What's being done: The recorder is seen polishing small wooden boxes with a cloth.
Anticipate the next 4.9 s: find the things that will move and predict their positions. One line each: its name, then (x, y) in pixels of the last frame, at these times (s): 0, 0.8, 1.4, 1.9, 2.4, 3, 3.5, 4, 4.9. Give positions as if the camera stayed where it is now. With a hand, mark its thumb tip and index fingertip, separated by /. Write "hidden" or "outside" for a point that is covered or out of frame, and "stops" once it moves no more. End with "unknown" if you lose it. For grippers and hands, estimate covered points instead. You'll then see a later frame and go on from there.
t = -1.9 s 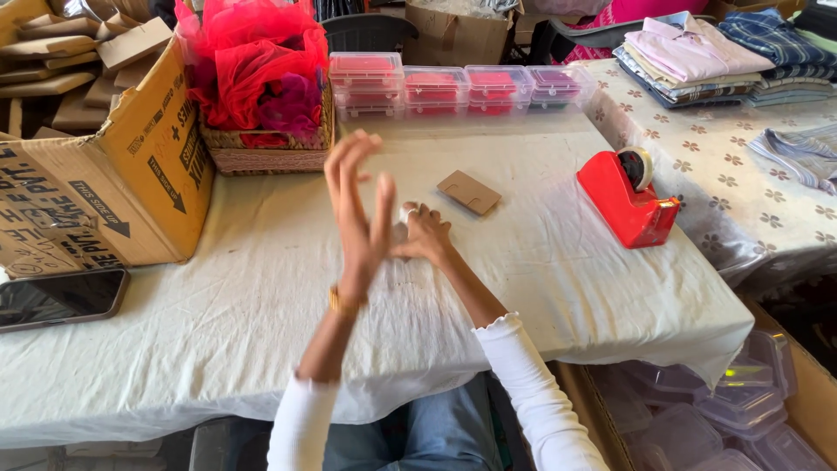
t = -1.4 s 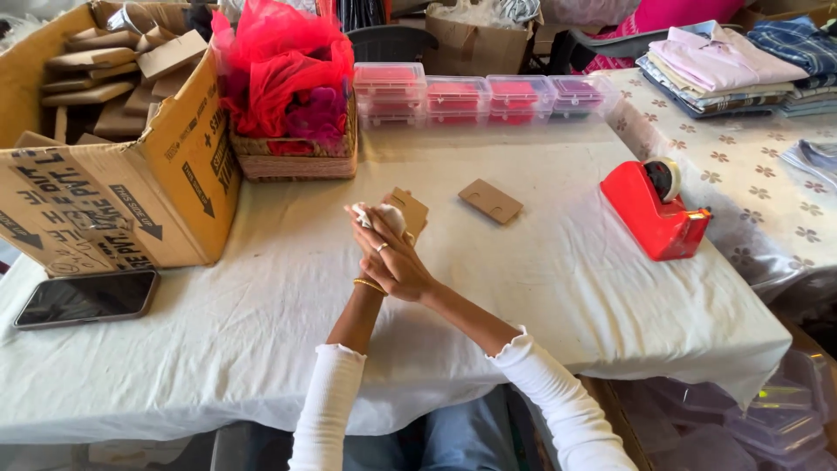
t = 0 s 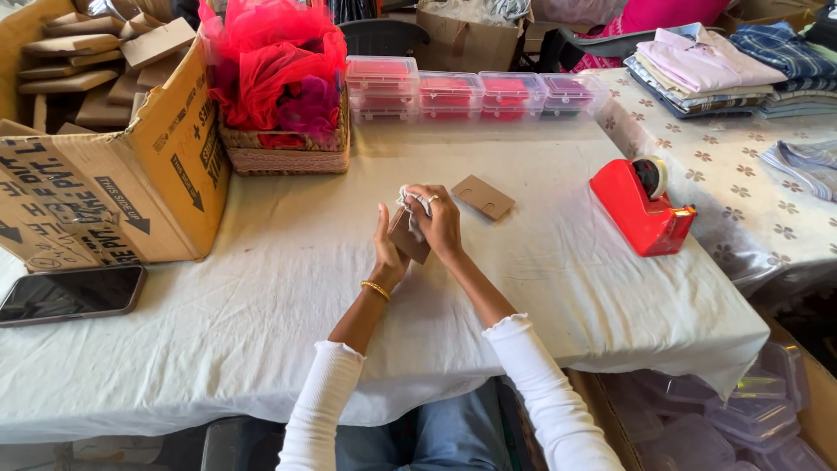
small brown wooden box: (408, 238) (383, 212) (412, 237) (389, 234) (386, 209) (395, 215) (395, 213) (395, 221) (401, 229)
white polishing cloth: (412, 207) (377, 230) (415, 203) (392, 221) (389, 219) (393, 214) (394, 206) (402, 202) (402, 196)
left hand: (377, 207)/(413, 202) (346, 205)/(371, 187) (395, 206)/(420, 205) (361, 205)/(395, 198) (352, 206)/(372, 188) (366, 204)/(392, 201) (362, 205)/(388, 189) (366, 208)/(396, 198) (373, 204)/(402, 198)
right hand: (408, 200)/(410, 187) (379, 224)/(381, 210) (410, 198)/(414, 188) (395, 216)/(392, 194) (392, 231)/(384, 206) (402, 215)/(392, 190) (401, 212)/(386, 196) (403, 215)/(393, 195) (404, 207)/(395, 194)

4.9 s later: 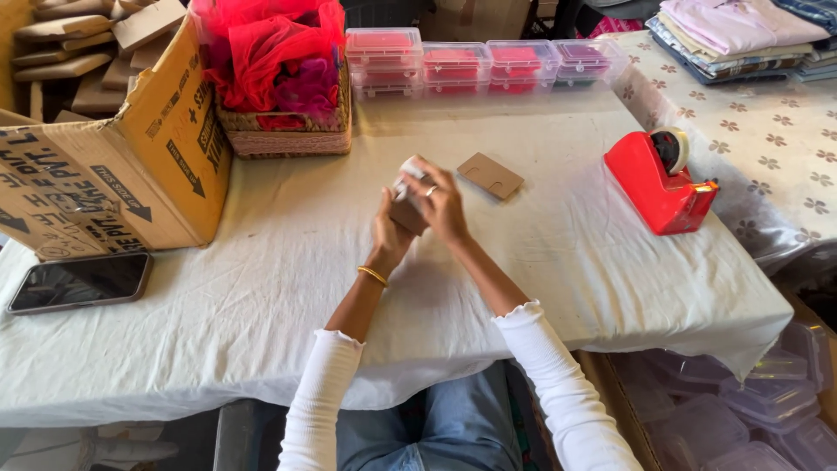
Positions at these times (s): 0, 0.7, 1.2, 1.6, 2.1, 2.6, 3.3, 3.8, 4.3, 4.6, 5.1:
small brown wooden box: (408, 212) (395, 189) (399, 191) (398, 195) (398, 192) (391, 193) (395, 206) (387, 199) (401, 195) (389, 195) (392, 196)
white polishing cloth: (408, 178) (406, 219) (403, 218) (404, 221) (405, 219) (401, 222) (408, 187) (382, 196) (393, 205) (386, 236) (388, 213)
left hand: (378, 186)/(409, 180) (393, 191)/(394, 180) (395, 190)/(389, 173) (394, 191)/(389, 177) (395, 187)/(389, 176) (389, 189)/(385, 178) (375, 193)/(391, 177) (350, 199)/(385, 189) (365, 200)/(389, 187) (352, 198)/(377, 179) (351, 203)/(377, 184)
right hand: (410, 190)/(400, 176) (407, 216)/(406, 187) (668, 185)/(745, 188) (675, 185)/(714, 193) (635, 164)/(717, 155) (434, 199)/(424, 200) (407, 193)/(416, 162) (392, 220)/(377, 198) (402, 215)/(393, 206) (390, 247)/(374, 215) (383, 238)/(381, 199)

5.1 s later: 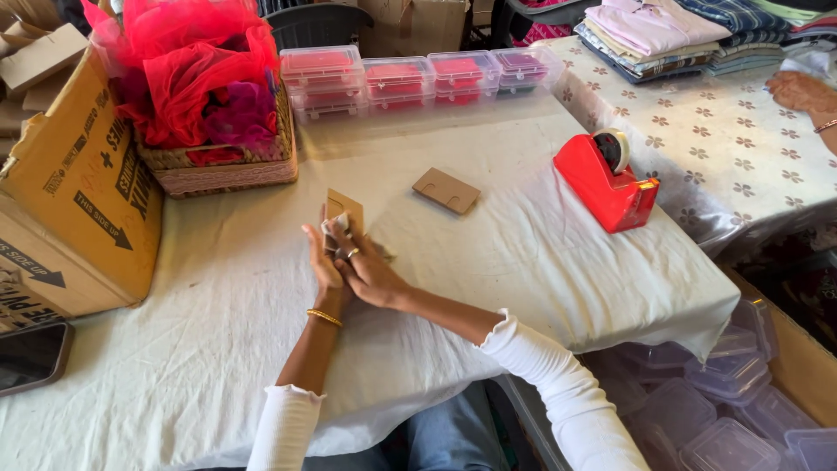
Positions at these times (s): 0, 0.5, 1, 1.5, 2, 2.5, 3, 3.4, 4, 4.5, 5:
small brown wooden box: (343, 217) (343, 217) (350, 230) (351, 228) (353, 218) (357, 216) (370, 225) (362, 248) (368, 241) (361, 241) (349, 240)
white polishing cloth: (340, 235) (336, 242) (354, 224) (359, 220) (371, 233) (365, 234) (345, 233) (353, 224) (356, 226) (367, 214) (351, 210)
left hand: (299, 229)/(326, 206) (298, 232)/(344, 215) (306, 230)/(351, 210) (311, 224)/(351, 203) (325, 226)/(348, 216) (331, 225)/(356, 229) (327, 233)/(358, 236) (323, 229)/(358, 236) (334, 225)/(361, 244) (329, 222)/(357, 226) (317, 222)/(345, 204)
right hand: (338, 262)/(331, 222) (334, 264)/(337, 225) (352, 237)/(349, 206) (358, 232)/(355, 202) (356, 249)/(332, 237) (352, 247)/(332, 229) (359, 233)/(342, 224) (362, 228)/(350, 217) (369, 233)/(353, 222) (374, 218)/(364, 206) (369, 227)/(341, 207)

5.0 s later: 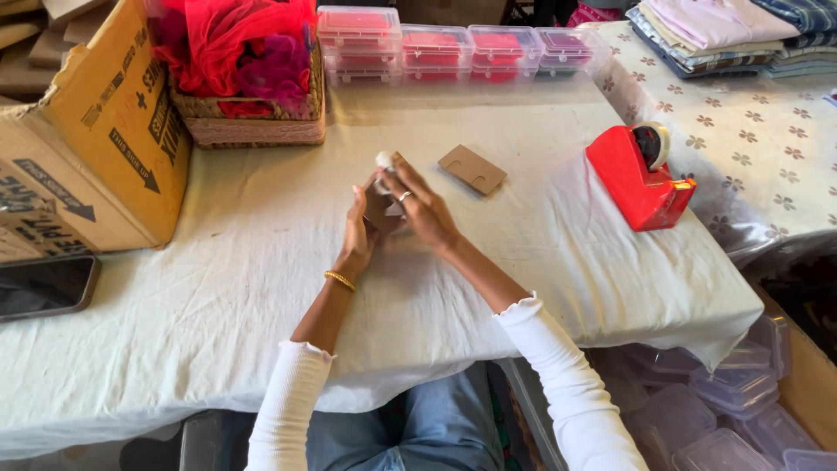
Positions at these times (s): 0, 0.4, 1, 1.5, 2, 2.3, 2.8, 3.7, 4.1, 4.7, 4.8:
small brown wooden box: (381, 207) (369, 181) (395, 218) (406, 178) (335, 169) (390, 204) (356, 185) (412, 226) (381, 216) (392, 215) (377, 211)
white polishing cloth: (386, 177) (374, 209) (403, 191) (377, 161) (339, 181) (393, 160) (345, 180) (425, 187) (373, 186) (390, 171) (371, 181)
left hand: (352, 185)/(380, 171) (327, 186)/(353, 164) (378, 199)/(392, 182) (362, 191)/(388, 177) (317, 181)/(341, 167) (381, 181)/(388, 156) (332, 185)/(339, 164) (398, 198)/(414, 189) (354, 191)/(383, 191) (374, 192)/(392, 180) (349, 189)/(374, 175)
right hand: (402, 197)/(377, 173) (347, 254)/(355, 199) (410, 191)/(408, 168) (376, 188)/(375, 156) (347, 209)/(342, 181) (400, 164)/(398, 133) (351, 206)/(346, 174) (420, 152)/(426, 150) (374, 186)/(374, 174) (402, 172)/(401, 150) (376, 189)/(375, 163)

